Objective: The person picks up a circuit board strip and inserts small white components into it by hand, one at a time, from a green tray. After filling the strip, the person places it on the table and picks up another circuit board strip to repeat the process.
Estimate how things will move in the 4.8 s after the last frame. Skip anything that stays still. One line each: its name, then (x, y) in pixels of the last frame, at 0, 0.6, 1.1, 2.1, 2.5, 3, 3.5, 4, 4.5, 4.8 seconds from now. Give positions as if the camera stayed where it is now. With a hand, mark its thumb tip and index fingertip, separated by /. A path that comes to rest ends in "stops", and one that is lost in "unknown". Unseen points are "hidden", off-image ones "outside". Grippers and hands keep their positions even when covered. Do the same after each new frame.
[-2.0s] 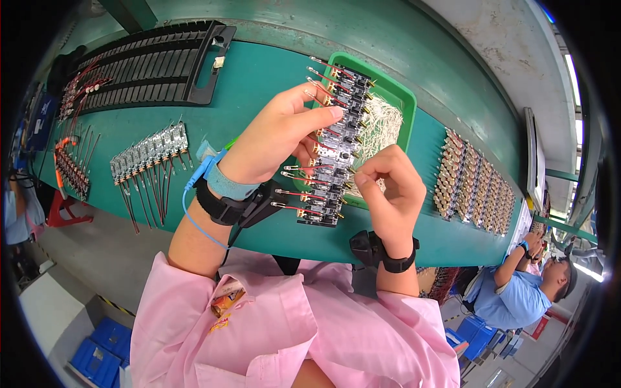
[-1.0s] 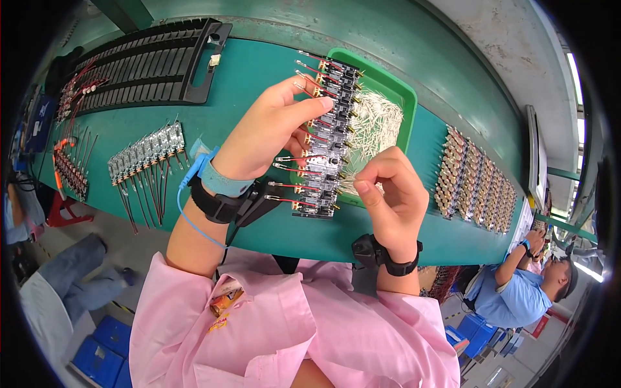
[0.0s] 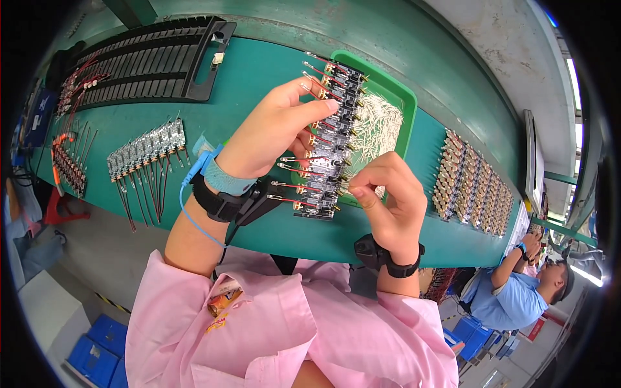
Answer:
right hand: (354, 185)/(356, 183) (353, 185)/(354, 181) (361, 184)/(360, 182) (360, 187)/(362, 182) (358, 177)/(360, 173) (354, 195)/(360, 189) (349, 198)/(357, 193) (347, 199)/(355, 195) (352, 195)/(356, 190) (351, 186)/(353, 182)

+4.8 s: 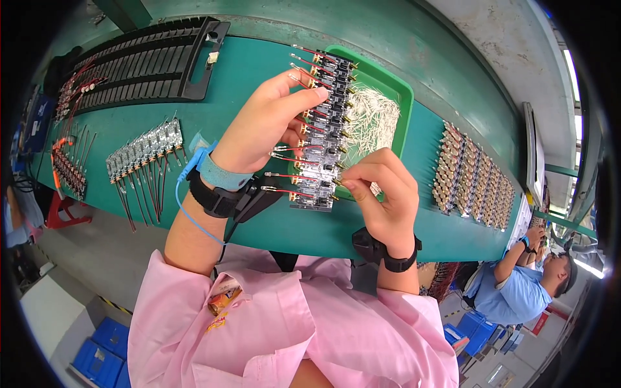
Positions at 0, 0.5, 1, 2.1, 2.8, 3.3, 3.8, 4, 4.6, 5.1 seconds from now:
circuit board strip with red wires: (323, 131) (319, 122) (317, 119) (316, 118) (318, 119) (319, 119) (319, 119) (318, 119) (318, 120) (322, 122)
small white wire component: hidden hidden hidden (341, 188) (341, 190) (337, 189) (339, 190) (337, 190) (339, 189) (338, 174)
left hand: (324, 88)/(321, 95) (314, 80)/(316, 84) (310, 76)/(312, 80) (314, 80)/(313, 83) stops
right hand: (347, 180)/(349, 176) (349, 166)/(354, 157) (349, 168)/(348, 163) (350, 192)/(361, 175) (347, 197)/(366, 162) (345, 194)/(363, 163) (346, 196)/(367, 166) (347, 195)/(365, 165) (349, 193)/(365, 162) (347, 181)/(367, 154)

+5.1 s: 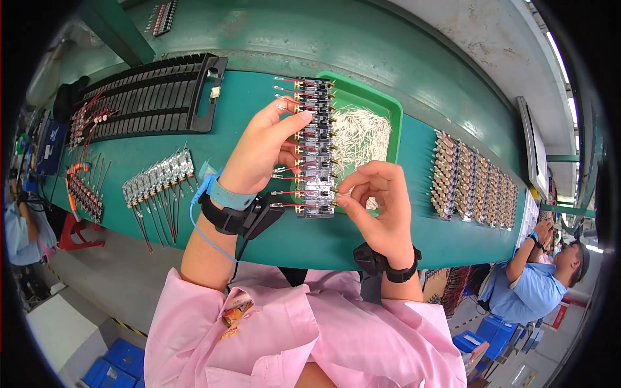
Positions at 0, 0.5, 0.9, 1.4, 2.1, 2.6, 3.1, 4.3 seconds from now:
circuit board strip with red wires: (315, 147) (378, 131) (396, 143) (405, 56) (415, 63) (462, 75) stops
circuit board strip with red wires: (163, 17) (163, 17) (163, 17) (163, 17) (163, 17) (183, 12) outside (352, 154)
left hand: (306, 111)/(309, 113) (290, 106)/(295, 95) (294, 109)/(301, 97) (319, 117)/(326, 93) (222, 14)/(211, 18) (197, 31)/(181, 31) (229, 26)/(210, 21) (321, 153)/(325, 109)
right hand: (344, 198)/(359, 171) (347, 191)/(339, 195) (347, 188)/(340, 196) (422, 115)/(417, 115) (406, 77)/(400, 78) (355, 163)/(345, 145) (360, 200)/(356, 184) (358, 172)/(356, 165)

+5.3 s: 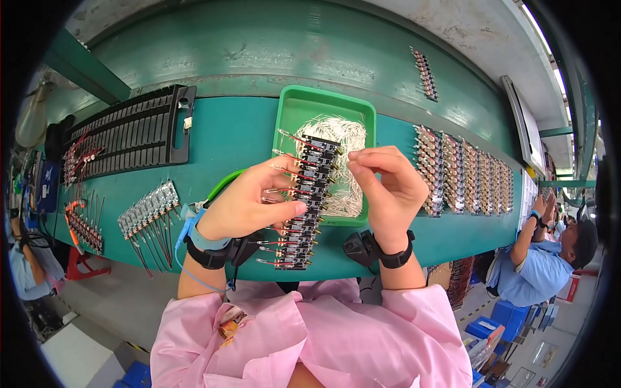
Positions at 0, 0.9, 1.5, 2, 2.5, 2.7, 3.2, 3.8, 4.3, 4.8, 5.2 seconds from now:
circuit board strip with red wires: (307, 202) (307, 205) (309, 207) (306, 205) (305, 202) (305, 203) (305, 204) (306, 203) (295, 191) (290, 180) (293, 185)
small white wire component: (345, 155) (340, 155) (344, 154) (345, 150) (334, 161) (333, 161) (333, 161) (337, 160) hidden hidden hidden
left hand: (305, 207)/(305, 176) (308, 211)/(307, 181) (307, 212)/(306, 180) (303, 207)/(306, 175) (302, 200)/(303, 168) (304, 199)/(305, 169) (306, 201)/(308, 171) (305, 200)/(304, 174) (293, 184)/(293, 156) (286, 169)/(287, 145) (292, 176)/(292, 151)
right hand: (353, 166)/(357, 159) (349, 166)/(351, 162) (354, 160)/(367, 139) (358, 157)/(361, 140) (339, 174)/(338, 161) (337, 175)/(337, 162) (338, 175)/(338, 162) (344, 168)/(344, 159) (340, 179)/(338, 169) (326, 204)/(324, 199) (340, 188)/(342, 185)

